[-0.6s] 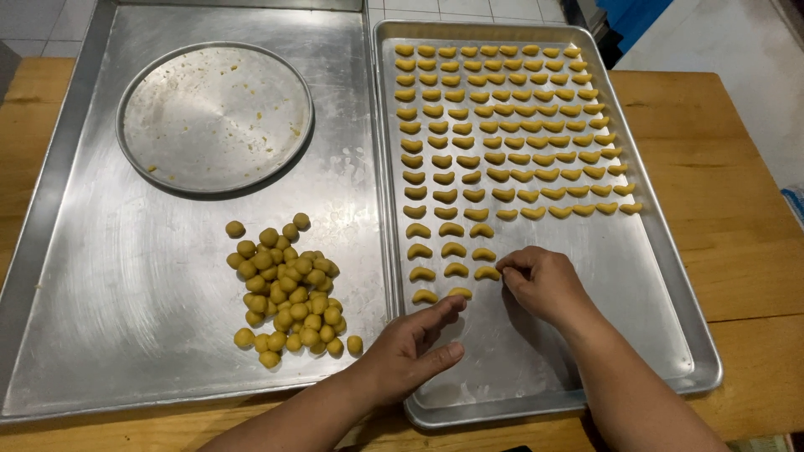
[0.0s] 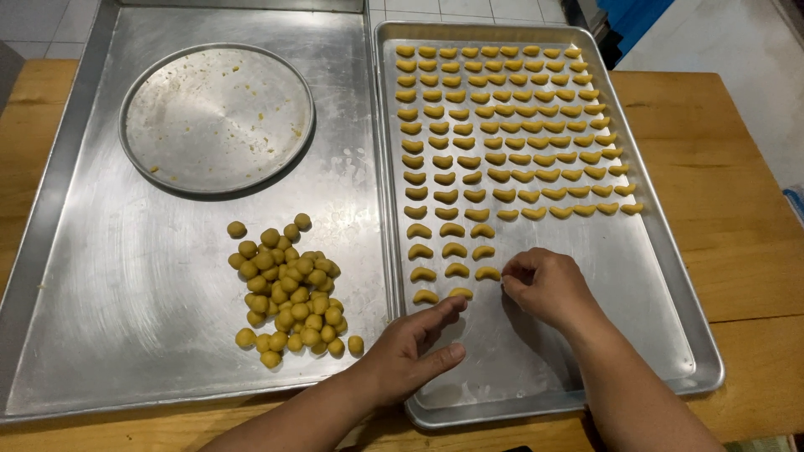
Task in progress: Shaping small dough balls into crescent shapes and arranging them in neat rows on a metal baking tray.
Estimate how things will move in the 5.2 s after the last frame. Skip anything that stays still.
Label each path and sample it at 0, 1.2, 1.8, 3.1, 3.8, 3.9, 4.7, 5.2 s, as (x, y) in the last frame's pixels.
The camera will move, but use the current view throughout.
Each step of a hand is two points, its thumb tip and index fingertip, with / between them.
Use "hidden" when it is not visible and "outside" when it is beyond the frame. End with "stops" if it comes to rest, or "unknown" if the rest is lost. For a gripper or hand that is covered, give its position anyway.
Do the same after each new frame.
small yellow dough piece: (356, 344) (356, 344) (351, 317) hidden hidden hidden (389, 329) (431, 348)
left hand: (462, 352)/(463, 299) (307, 235)/(309, 218) (331, 244)/(399, 237) (308, 283)/(384, 244) (318, 288)/(396, 249) (320, 281)/(398, 254) (324, 280)/(408, 252) (398, 334)/(418, 269)
right hand: (504, 281)/(504, 276) (383, 353)/(384, 327) (363, 325)/(347, 295) (352, 414)/(359, 283) (358, 341)/(393, 246) (348, 411)/(367, 282) (396, 340)/(395, 318) (432, 352)/(432, 342)

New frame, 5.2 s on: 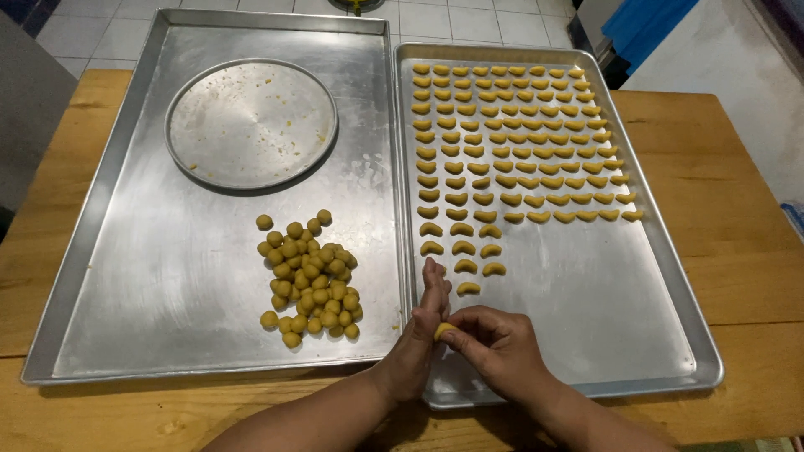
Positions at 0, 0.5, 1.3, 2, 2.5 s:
small yellow dough piece: (443, 330) (507, 281) (497, 286) (482, 290) (482, 290)
small yellow dough ball: (352, 330) (352, 330) (352, 330) (352, 330) (365, 286)
left hand: (415, 311)/(432, 259) (441, 305)/(462, 278) (409, 286)/(421, 263) (313, 214)/(324, 195) (355, 225)/(390, 216)
right hand: (444, 336)/(443, 328) (507, 291)/(508, 273) (500, 290)/(504, 278) (367, 311)/(357, 291) (366, 296)/(365, 280)

